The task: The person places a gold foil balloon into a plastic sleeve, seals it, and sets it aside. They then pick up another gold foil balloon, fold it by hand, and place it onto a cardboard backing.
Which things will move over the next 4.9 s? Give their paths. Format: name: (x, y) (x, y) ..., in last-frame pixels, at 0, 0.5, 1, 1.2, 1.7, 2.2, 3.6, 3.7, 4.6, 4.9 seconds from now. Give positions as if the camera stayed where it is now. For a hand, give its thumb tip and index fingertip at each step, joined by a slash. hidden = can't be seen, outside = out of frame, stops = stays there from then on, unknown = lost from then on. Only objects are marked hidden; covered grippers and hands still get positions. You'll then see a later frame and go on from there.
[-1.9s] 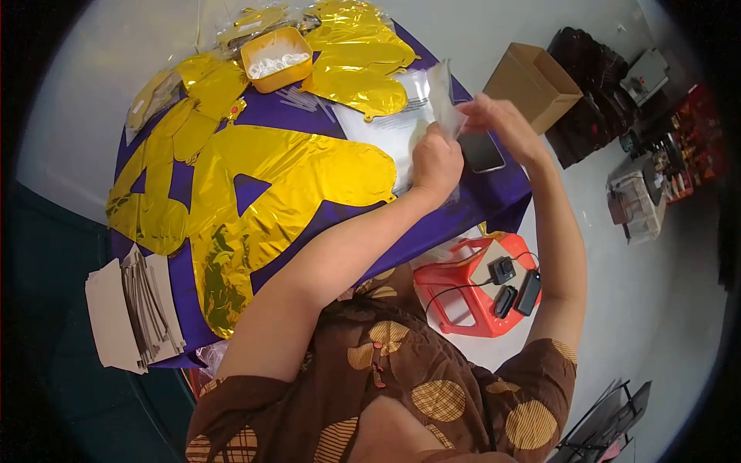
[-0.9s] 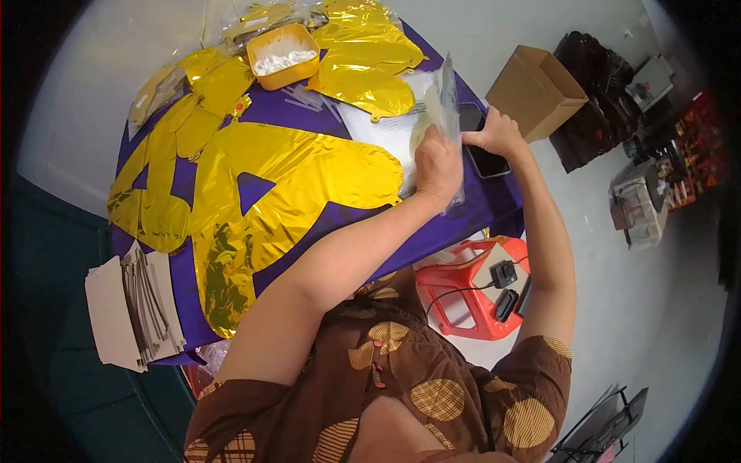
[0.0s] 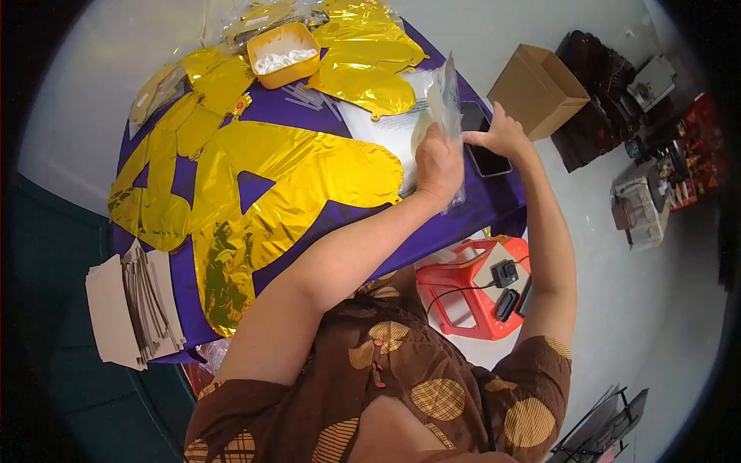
bunch of clear plastic sleeves: (447, 112) (448, 111) (469, 110) (478, 113) (453, 132) stops
gold foil letter A balloon: (284, 168) (284, 168) (284, 168) (284, 168) (284, 168) (263, 193) (293, 200) (295, 199) (270, 222) (270, 222)
left hand: (456, 131)/(449, 128) (451, 136)/(449, 134) (483, 154)/(469, 138) (503, 181)/(479, 133) (399, 188)/(390, 175) (265, 281)/(236, 256) (258, 309)/(235, 264) (258, 306)/(236, 262) (164, 201)/(157, 179) (174, 207)/(169, 173)
right hand: (463, 137)/(498, 109) (516, 102)/(510, 109) (526, 74)/(498, 88) (517, 86)/(503, 98) (500, 118)/(500, 118) (342, 242)/(331, 199) (364, 166)/(352, 143) (365, 169)/(353, 146) (232, 168)/(240, 161) (208, 154)/(196, 144)

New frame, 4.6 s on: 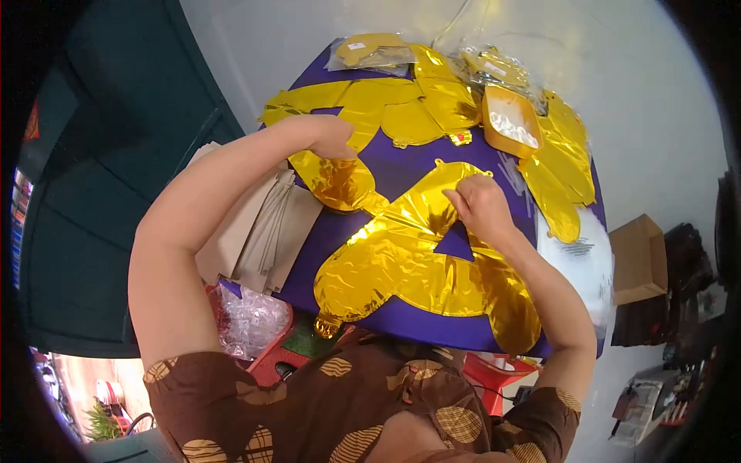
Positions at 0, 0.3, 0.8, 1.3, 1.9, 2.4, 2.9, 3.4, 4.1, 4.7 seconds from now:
left hand: (352, 159)/(351, 132) (355, 171)/(364, 137) (370, 137)/(364, 129) (393, 120)/(395, 118) (395, 119)/(397, 118) (382, 114)/(397, 108) (383, 112)/(391, 111) (399, 113)/(398, 110) (398, 119)/(397, 107) (393, 112)/(389, 114)
right hand: (451, 195)/(462, 197) (424, 158)/(422, 143) (410, 140)/(412, 140) (409, 131)/(420, 135) (432, 122)/(429, 122) (413, 146)/(410, 131) (417, 125)/(419, 129) (421, 121)/(425, 132) (417, 125)/(432, 130) (429, 115)/(430, 121)

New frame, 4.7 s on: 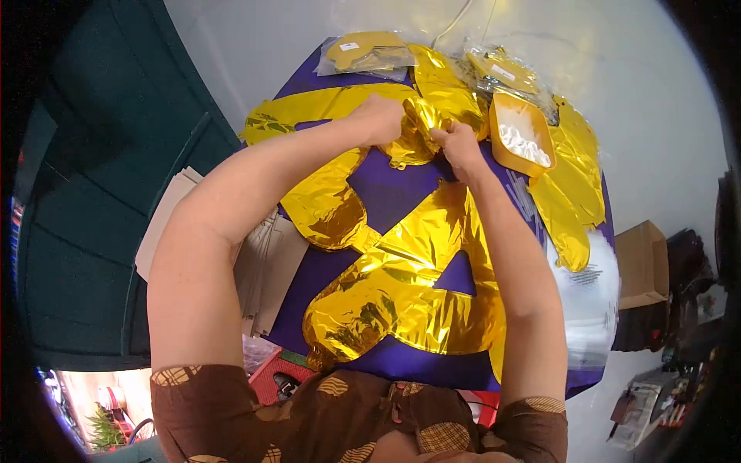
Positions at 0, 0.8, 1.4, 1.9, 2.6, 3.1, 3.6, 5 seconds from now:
gold foil letter L balloon: (438, 106) (475, 72) (485, 193) (485, 253) (485, 351) (459, 345) (443, 324) (434, 317)
left hand: (389, 126)/(385, 128) (455, 104)/(454, 81) (465, 81)/(439, 58) (473, 66)/(461, 71) (395, 353)/(397, 369) (371, 367)/(384, 357) (352, 350)/(368, 337) (346, 349)/(359, 337)
right hand: (430, 129)/(431, 135) (491, 74)/(494, 66) (526, 282)/(527, 269) (500, 341)/(503, 327) (444, 423)/(454, 421) (381, 432)/(376, 420) (507, 383)/(518, 367) (504, 338)/(509, 320)

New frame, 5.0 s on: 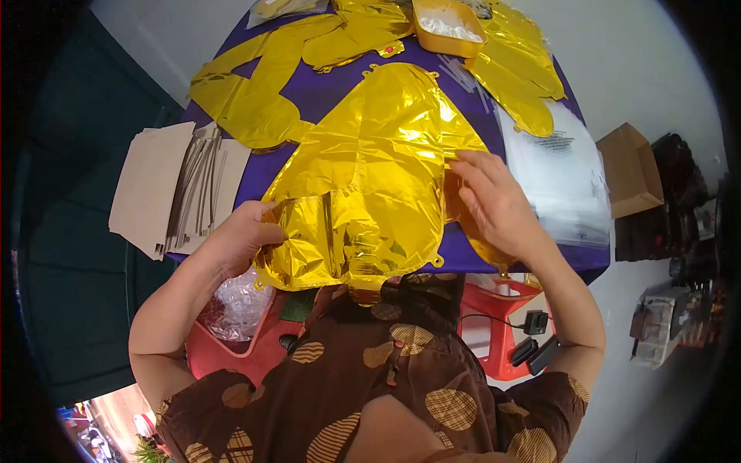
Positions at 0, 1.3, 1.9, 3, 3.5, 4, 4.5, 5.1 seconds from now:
gold foil letter balloon: (515, 67) (515, 67) (515, 67) (517, 55) (523, 49) (539, 53) (533, 67) (532, 3)
left hand: (289, 236)/(303, 223) (256, 230)/(244, 221) (373, 191)/(346, 170) (464, 93)/(446, 85) (481, 68)/(463, 68) (534, 31)/(527, 55) (545, 21)/(546, 21) outside
right hand: (464, 194)/(461, 168) (405, 223)/(400, 168) (516, 112)/(520, 111) (503, 88)/(503, 89) (564, 35)/(566, 41) (571, 48)/(572, 47) (504, 109)/(509, 81) (535, 29)/(541, 18)

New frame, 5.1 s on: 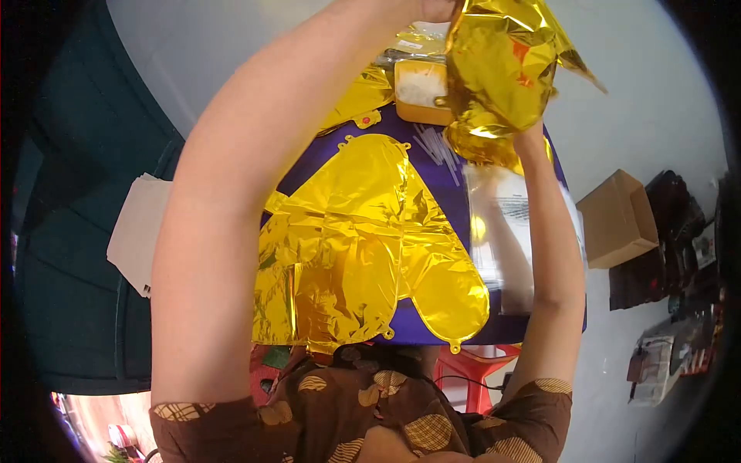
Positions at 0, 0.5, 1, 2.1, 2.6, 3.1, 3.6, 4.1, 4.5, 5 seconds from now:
gold foil letter balloon: (504, 64) (449, 112) (300, 41) (291, 159) (359, 115) (380, 66) (326, 275) (327, 277) (333, 277) (335, 272)
left hand: outside (475, 55)/(488, 57) outside (280, 122)/(306, 108) (274, 16)/(272, 10) outside (261, 353)/(278, 341) (275, 346)/(283, 338) (264, 331)/(273, 323) (267, 330)/(277, 320)
right hand: (509, 91)/(517, 77) (505, 85)/(496, 78) (552, 104)/(552, 101) (372, 84)/(373, 90) (413, 26)/(408, 27) outside (412, 308)/(392, 297) (411, 345)/(388, 303) (480, 331)/(472, 305) (474, 327)/(463, 308)

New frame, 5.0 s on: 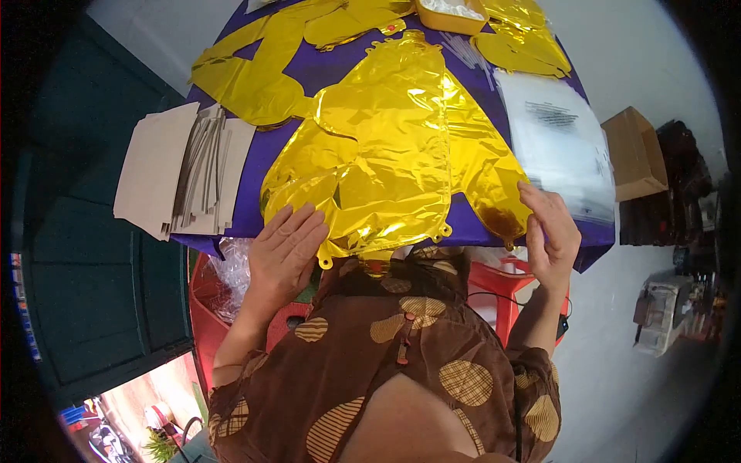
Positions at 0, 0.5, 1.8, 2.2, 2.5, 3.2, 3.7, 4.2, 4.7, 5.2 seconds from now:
gold foil letter balloon: (391, 162) (392, 164) (390, 161) (386, 162) (384, 162) (381, 163) (360, 173) (358, 178) (361, 170) (372, 168)
left hand: (311, 243)/(326, 226) (314, 247)/(330, 228) (309, 254)/(324, 230) (285, 273)/(279, 237) (268, 264)/(272, 247) (260, 259)/(265, 248) (250, 264)/(263, 260) (291, 245)/(301, 236) (298, 240)/(295, 236) (316, 243)/(308, 245)
right hand: (533, 218)/(525, 195) (524, 223)/(513, 202) (496, 245)/(483, 223) (480, 200)/(475, 168) (411, 150)/(418, 104) (382, 154)/(385, 110) (384, 172)/(390, 117) (382, 197)/(390, 138) (378, 210)/(388, 137) (377, 209)/(391, 134)

